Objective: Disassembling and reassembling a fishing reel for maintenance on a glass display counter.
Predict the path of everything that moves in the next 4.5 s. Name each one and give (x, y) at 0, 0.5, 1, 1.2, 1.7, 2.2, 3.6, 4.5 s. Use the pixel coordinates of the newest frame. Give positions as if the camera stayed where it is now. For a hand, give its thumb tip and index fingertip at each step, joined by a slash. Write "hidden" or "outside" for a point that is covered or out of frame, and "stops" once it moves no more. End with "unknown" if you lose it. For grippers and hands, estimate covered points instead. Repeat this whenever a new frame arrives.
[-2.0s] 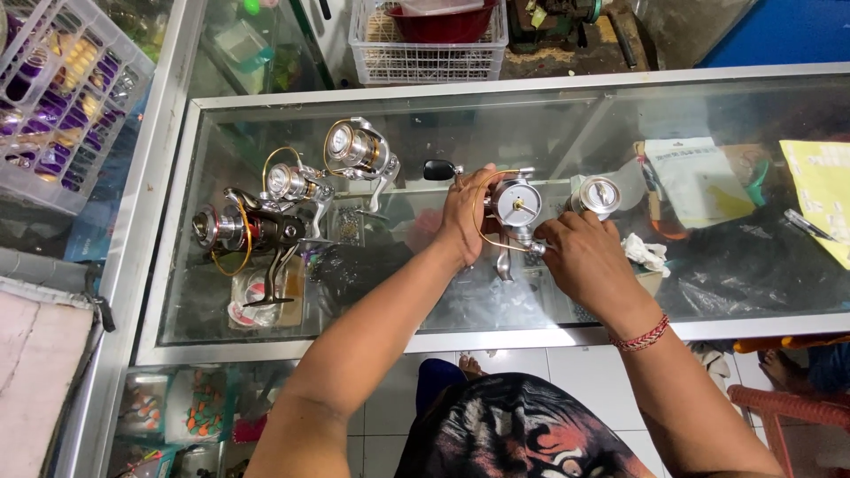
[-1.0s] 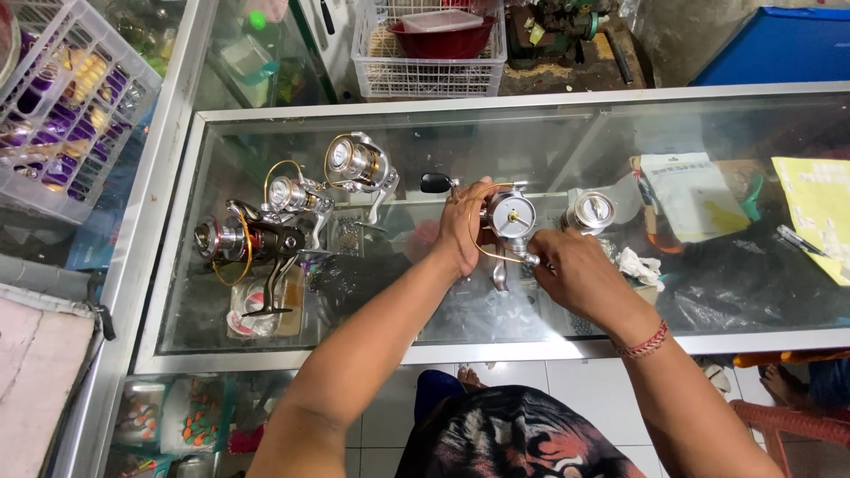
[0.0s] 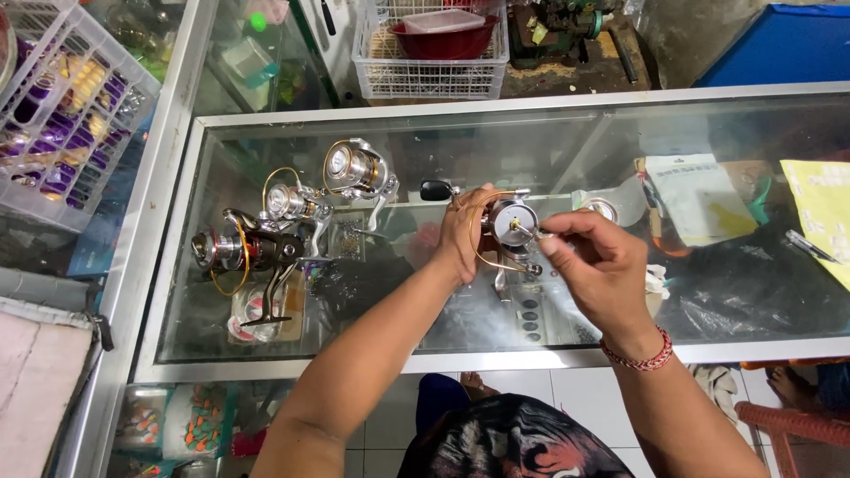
small metal spool gear: (538, 235) (562, 226) (550, 241) (541, 244) (536, 239) (534, 238) (528, 236) (519, 227)
left hand: (481, 188)/(489, 193) (481, 187)/(489, 193) (482, 188)/(490, 194) (479, 187)/(488, 194) (485, 187)/(494, 192) (495, 193)/(508, 192) (488, 188)/(494, 188) (490, 186)/(498, 194)
right hand: (539, 242)/(546, 226) (569, 227)/(567, 219) (545, 250)/(552, 224) (548, 247)/(544, 234) (535, 249)/(537, 227) (528, 244)/(534, 226) (514, 241)/(534, 230) (562, 276)/(556, 264)

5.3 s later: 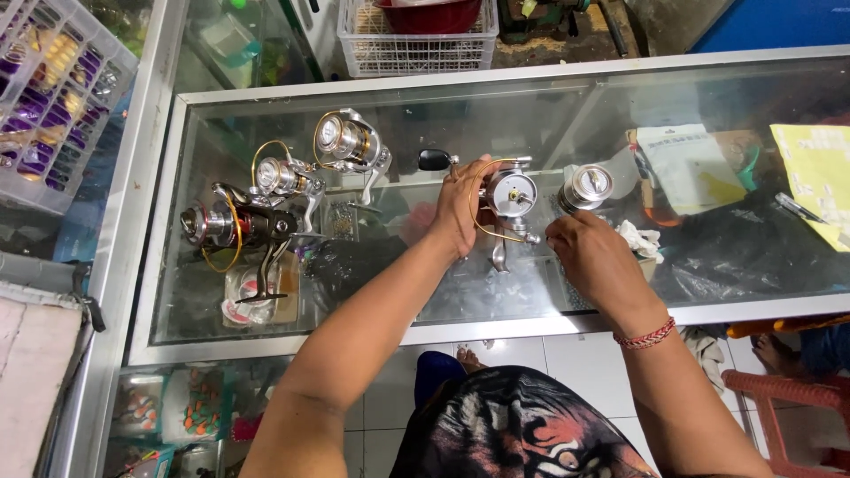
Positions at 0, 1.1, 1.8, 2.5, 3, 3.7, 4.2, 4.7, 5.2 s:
silver spinning reel body with gold bail: (509, 200) (508, 203) (505, 193) (513, 197) (642, 210) (636, 204) (607, 212) (556, 213) (543, 209)
left hand: (484, 157)/(493, 163) (481, 154)/(489, 159) (486, 154)/(497, 158) (493, 163)/(507, 152) (526, 234)/(546, 223) (545, 252)/(548, 260) (541, 259)/(540, 269) (493, 266)/(499, 268) (487, 269)/(492, 272)
right hand: (555, 243)/(551, 239) (554, 247)/(553, 243) (546, 249)/(547, 243) (496, 280)/(501, 268) (595, 256)/(604, 297) (593, 252)/(599, 294) (579, 264)/(598, 306) (555, 266)/(582, 301) (546, 260)/(573, 293)

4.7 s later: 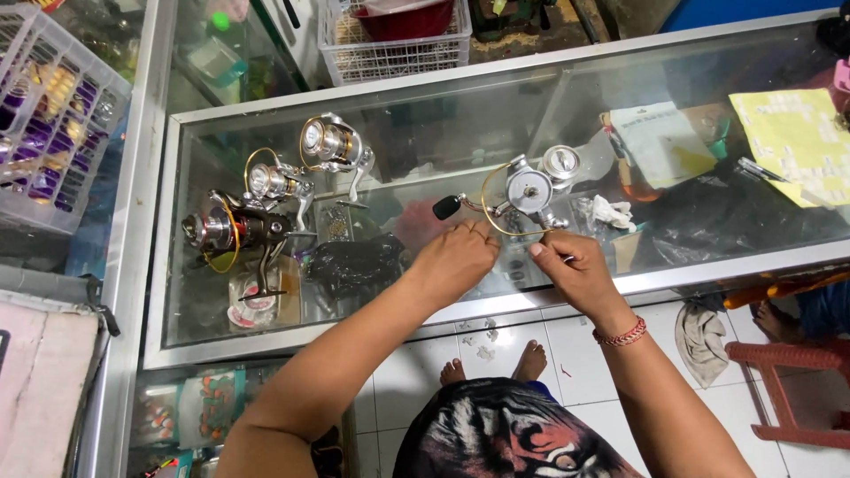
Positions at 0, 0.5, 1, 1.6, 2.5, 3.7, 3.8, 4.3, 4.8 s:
silver spinning reel body with gold bail: (526, 195) (514, 193) (503, 196) stops
left hand: (476, 251)/(482, 252) (469, 254)/(474, 256) (487, 252)/(491, 260) (484, 254)/(486, 256) (477, 258)/(471, 266) (482, 191)/(484, 188) (484, 191)/(486, 188) (485, 197)/(492, 202) (489, 198)/(493, 204)
right hand: (529, 244)/(558, 274) (522, 240)/(549, 268) (516, 242)/(540, 266) stops

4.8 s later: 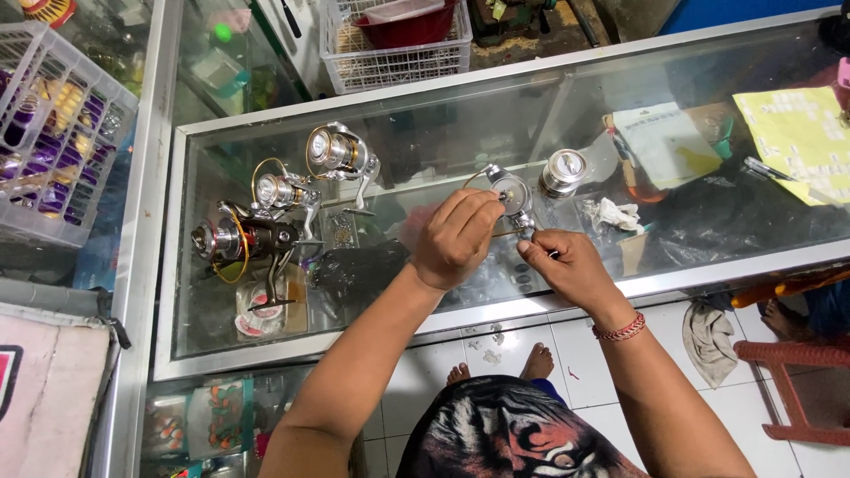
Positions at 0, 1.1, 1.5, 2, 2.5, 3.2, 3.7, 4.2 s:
silver spinning reel body with gold bail: (509, 200) (507, 202) (527, 190) (539, 192) (539, 196) (502, 198) (499, 200) (495, 201)
left hand: (498, 201)/(502, 207) (502, 205)/(501, 193) (458, 207)/(455, 177) (481, 212)/(478, 193) (493, 262)/(492, 254) (513, 236)/(501, 171) (511, 244)/(498, 172) (508, 245)/(496, 165)
right hand: (518, 245)/(547, 268) (520, 245)/(548, 271) (535, 237)/(553, 271) (562, 238)/(563, 275) (551, 245)/(557, 279) (511, 274)/(511, 258) (566, 173)/(572, 166) (572, 165)/(565, 158)

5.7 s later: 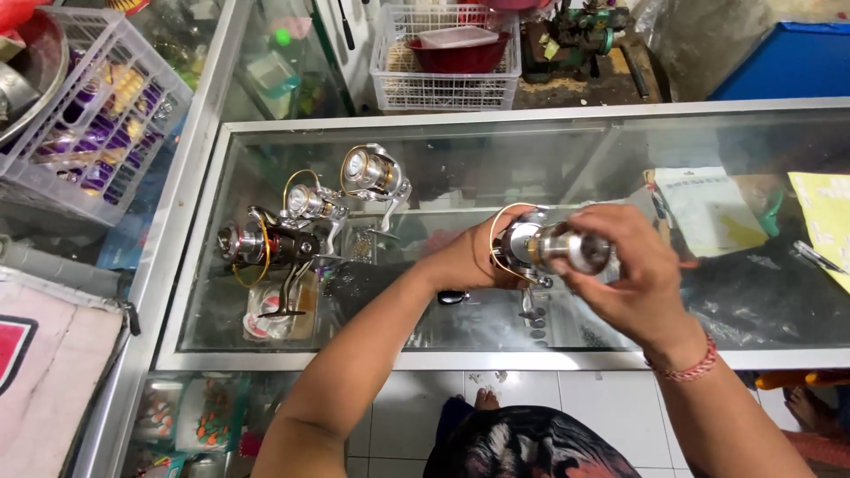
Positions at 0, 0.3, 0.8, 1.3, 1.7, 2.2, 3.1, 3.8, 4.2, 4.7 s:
silver and gold reel spool: (571, 248) (549, 246) (550, 243) (574, 228) (566, 214) (545, 205) (543, 216) (540, 249) stops
left hand: (527, 292)/(537, 210) (525, 295)/(532, 215) (529, 294)/(534, 213) (528, 291)/(532, 215) (530, 295)/(540, 235) (518, 262)/(512, 258) (510, 277)/(514, 260) (509, 296)/(517, 236) (522, 282)/(533, 238) (525, 284)/(536, 237)
right hand: (552, 269)/(572, 222) (537, 257)/(540, 222) (538, 251)/(543, 220) (580, 219)/(593, 188) (593, 188)/(574, 178) (551, 171)/(531, 171) (517, 227)/(514, 195) (540, 266)/(536, 221) (561, 265)/(570, 231) (561, 288)/(566, 282)

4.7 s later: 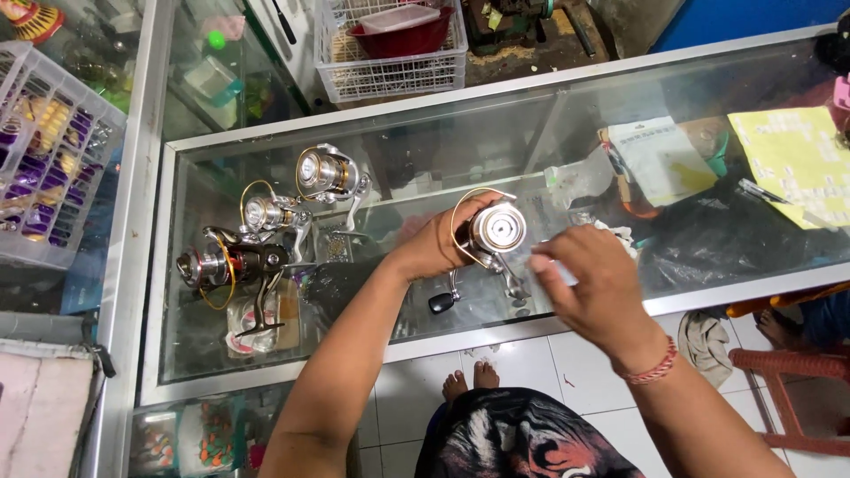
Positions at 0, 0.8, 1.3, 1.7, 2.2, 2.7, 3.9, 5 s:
round silver drag knob: hidden (569, 244) (505, 225) (517, 227) (551, 254) hidden (551, 253) (503, 232)
left hand: (494, 262)/(498, 215) (508, 282)/(503, 198) (506, 264)/(503, 202) (511, 264)/(505, 203) (506, 262)/(500, 206) stops
right hand: (526, 263)/(531, 255) (544, 250)/(554, 235) (495, 241)/(509, 225) (507, 235)/(523, 216) (531, 261)/(536, 248) (518, 255)/(482, 234) (549, 272)/(551, 252) (506, 248)/(501, 230)

